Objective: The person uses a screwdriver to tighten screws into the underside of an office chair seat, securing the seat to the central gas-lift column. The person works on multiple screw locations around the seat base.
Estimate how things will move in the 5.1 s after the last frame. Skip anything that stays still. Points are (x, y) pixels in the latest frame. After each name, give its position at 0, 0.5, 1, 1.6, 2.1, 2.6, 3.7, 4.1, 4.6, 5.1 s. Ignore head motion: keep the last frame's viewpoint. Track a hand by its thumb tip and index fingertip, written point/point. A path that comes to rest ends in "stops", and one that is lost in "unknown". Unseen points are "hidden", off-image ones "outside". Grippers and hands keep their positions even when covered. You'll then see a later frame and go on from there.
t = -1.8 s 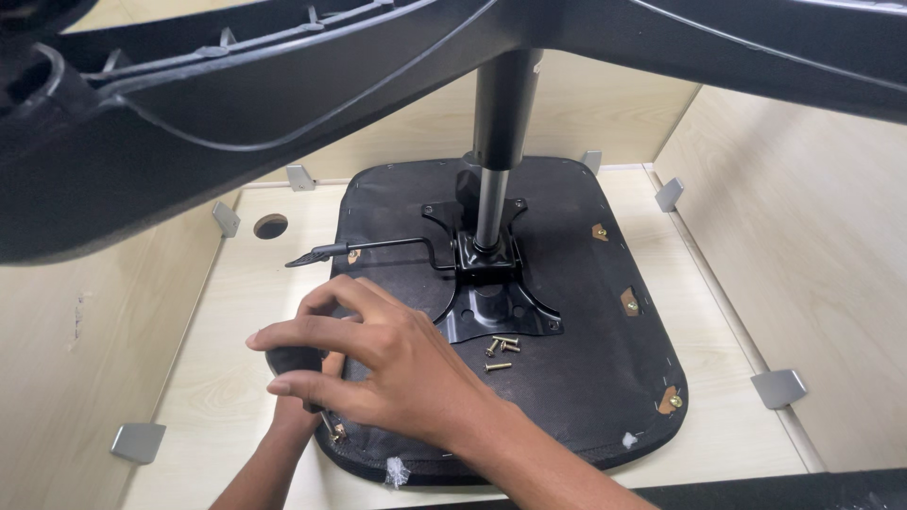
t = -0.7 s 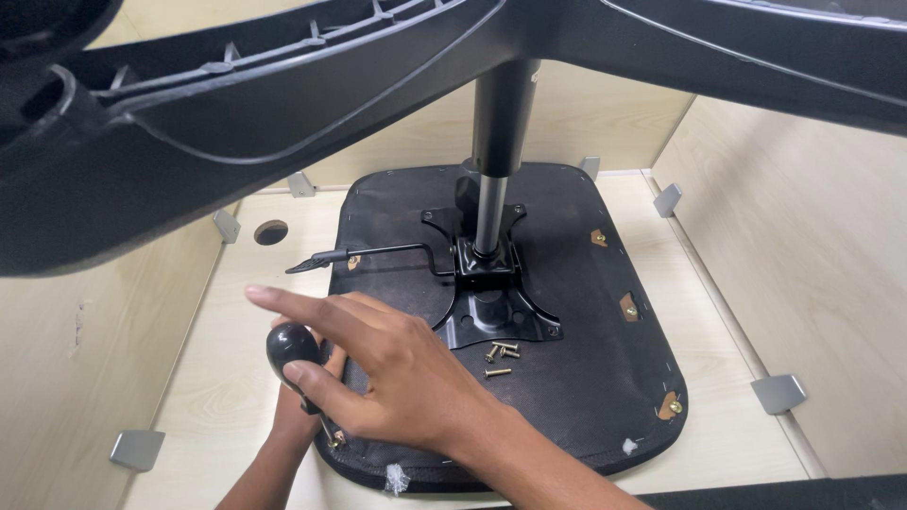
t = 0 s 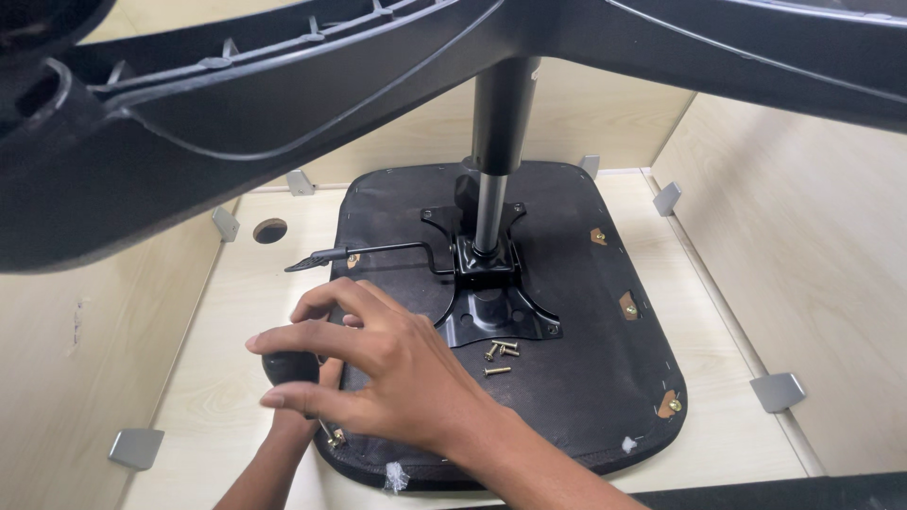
black-handled screwdriver: (299, 380) (299, 382) (294, 385) (302, 372) (304, 371) (318, 362) (350, 363) (350, 366) (348, 358) (334, 365)
left hand: (350, 339)/(335, 310) (355, 338)/(338, 306) (352, 339)/(345, 312) (348, 334)/(335, 308) (347, 335)/(329, 302) (352, 324)/(340, 315) (341, 238)/(317, 206) (347, 274)/(325, 237) (318, 289)/(333, 248) (323, 286)/(330, 250)
right hand: (275, 403)/(258, 346) (278, 406)/(264, 356) (272, 407)/(255, 358) (283, 393)/(266, 343) (285, 387)/(265, 338) (322, 355)/(287, 306) (371, 351)/(342, 305) (369, 355)/(337, 308) (340, 369)/(334, 298) (325, 381)/(312, 323)

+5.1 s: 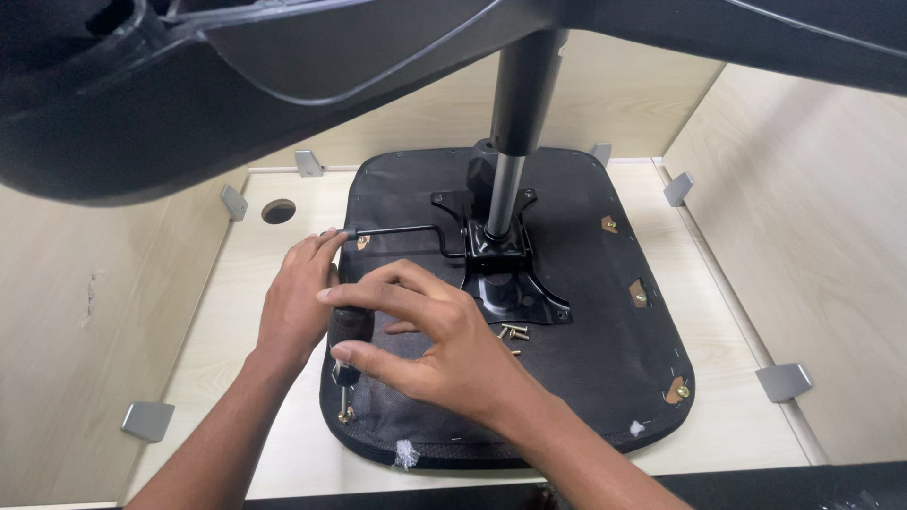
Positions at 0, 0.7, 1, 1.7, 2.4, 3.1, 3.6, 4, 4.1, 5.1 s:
black-handled screwdriver: (349, 343) (335, 346) (341, 338) (350, 335) (329, 353) (320, 348) (320, 353) (317, 346) (316, 351) (313, 356)
left hand: (331, 270)/(338, 234) (341, 271)/(339, 234) (346, 312)/(340, 276) (339, 425)/(338, 411) (353, 420)/(334, 407) (359, 427)/(337, 407) (362, 428)/(336, 406) (350, 429)/(335, 412) (350, 428)/(335, 412) (348, 422)/(340, 401)
right hand: (340, 358)/(327, 301) (323, 366)/(308, 319) (341, 355)/(311, 297) (359, 335)/(324, 287) (307, 369)/(290, 320) (307, 371)/(291, 306) (293, 377)/(279, 314) (304, 356)/(278, 301) (300, 369)/(284, 314) (295, 377)/(283, 330)

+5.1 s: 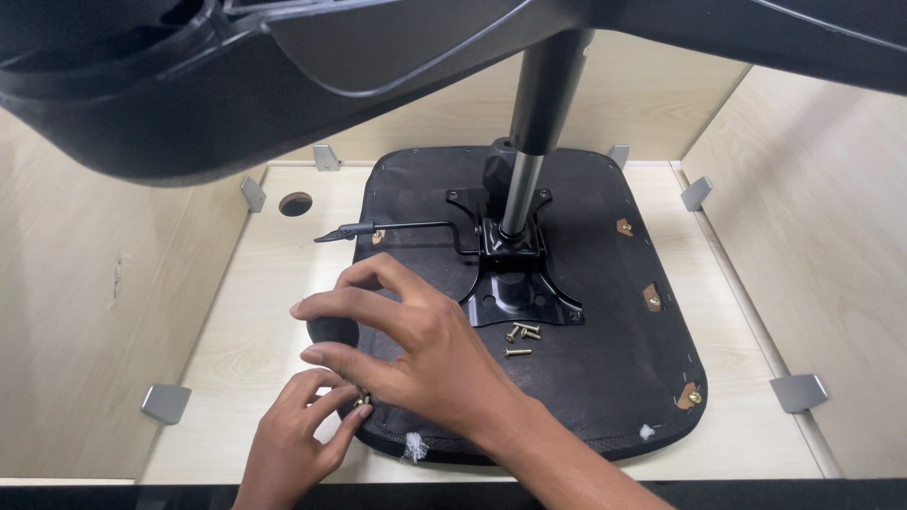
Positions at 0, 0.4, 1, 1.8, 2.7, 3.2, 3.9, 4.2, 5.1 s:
black-handled screwdriver: (336, 341) (334, 345) (337, 329) (362, 328) (507, 234) (499, 239) (421, 263) (415, 257) (394, 249)
brass screw: (361, 401) (358, 399) (355, 400) (357, 401) (484, 354) (470, 362) stops
left hand: (363, 411)/(355, 390) (361, 408)/(349, 389) (371, 409)/(345, 399) (364, 409)/(345, 399) (477, 363)/(479, 350) (464, 356)/(463, 330) (398, 318)/(359, 298) (400, 319)/(355, 304) (381, 315)/(361, 302)
right hand: (319, 361)/(307, 315) (311, 369)/(301, 319) (336, 350)/(306, 282) (330, 336)/(324, 299) (508, 196)/(519, 172) (496, 203)/(510, 175) (400, 250)/(412, 227) (390, 257)/(405, 223) (375, 250)/(381, 211)

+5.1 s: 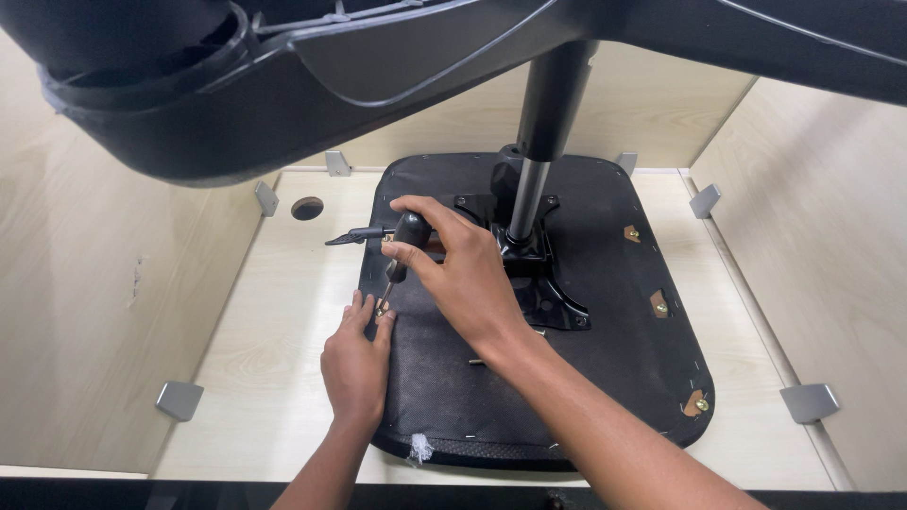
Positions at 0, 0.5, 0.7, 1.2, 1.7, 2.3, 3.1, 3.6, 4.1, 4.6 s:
black-handled screwdriver: (404, 251) (404, 253) (403, 253) (401, 257) (385, 253) (378, 250) (376, 254) (377, 252) stops
left hand: (390, 316)/(371, 304) (388, 315)/(372, 303) (385, 315)/(374, 306) (383, 317)/(380, 310) (384, 317)/(370, 302) (393, 319)/(364, 298) (392, 319)/(364, 299) (393, 316)/(362, 296) (396, 316)/(362, 294) (404, 312)/(363, 281)
right hand: (386, 251)/(391, 214) (386, 254)/(391, 218) (387, 253)/(389, 216) (382, 258)/(388, 221) (368, 258)/(366, 205) (358, 236)/(357, 207) (357, 240)/(349, 209) (356, 242)/(362, 211) (365, 244)/(366, 211) (369, 239)/(366, 209)

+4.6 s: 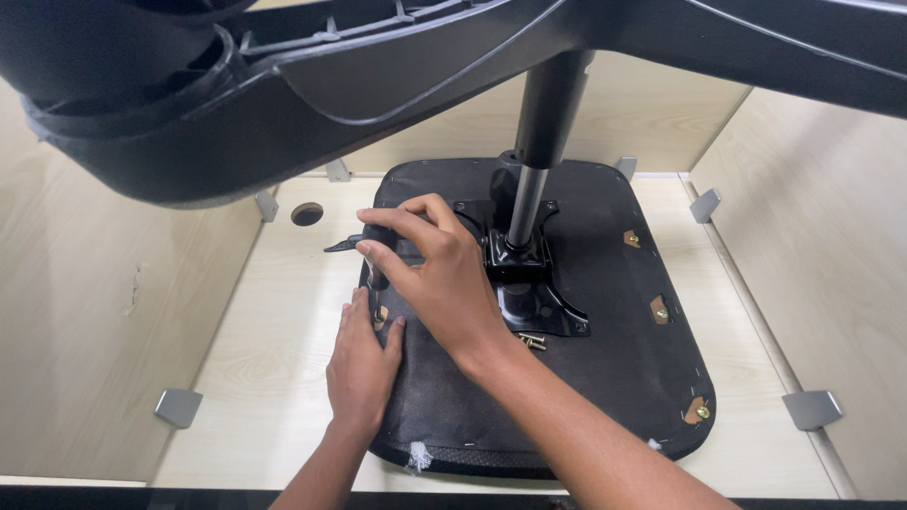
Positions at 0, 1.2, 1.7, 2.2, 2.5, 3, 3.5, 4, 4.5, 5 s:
left hand: (402, 320)/(360, 289) (419, 322)/(346, 293) stops
right hand: (365, 249)/(362, 219) (374, 237)/(368, 193) (371, 243)/(366, 191) (371, 235)/(368, 179) (366, 244)/(365, 219) (353, 248)/(353, 222) (358, 241)/(357, 194) (373, 225)/(366, 187) (378, 227)/(367, 192) (362, 233)/(363, 199)

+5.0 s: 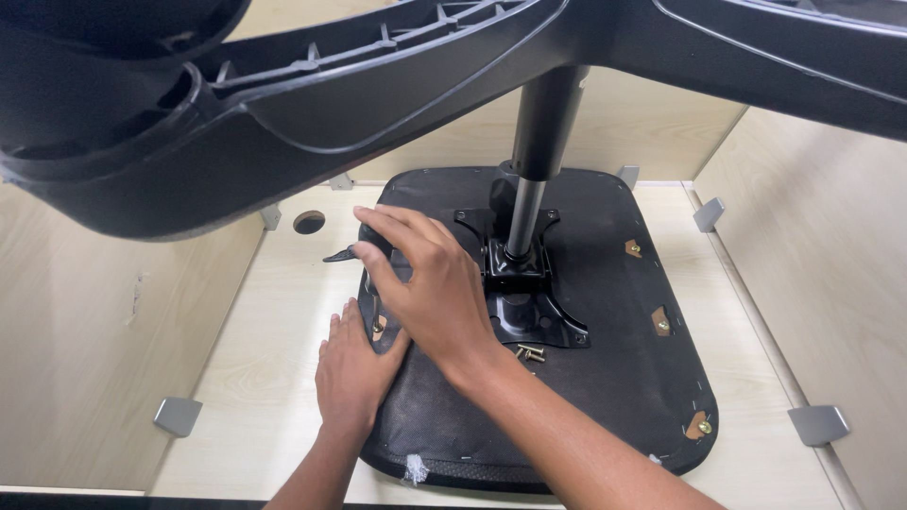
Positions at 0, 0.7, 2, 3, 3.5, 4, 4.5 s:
right hand: (354, 247)/(356, 212) (360, 251)/(355, 213) (363, 259)/(369, 236) (360, 260)/(366, 234) stops

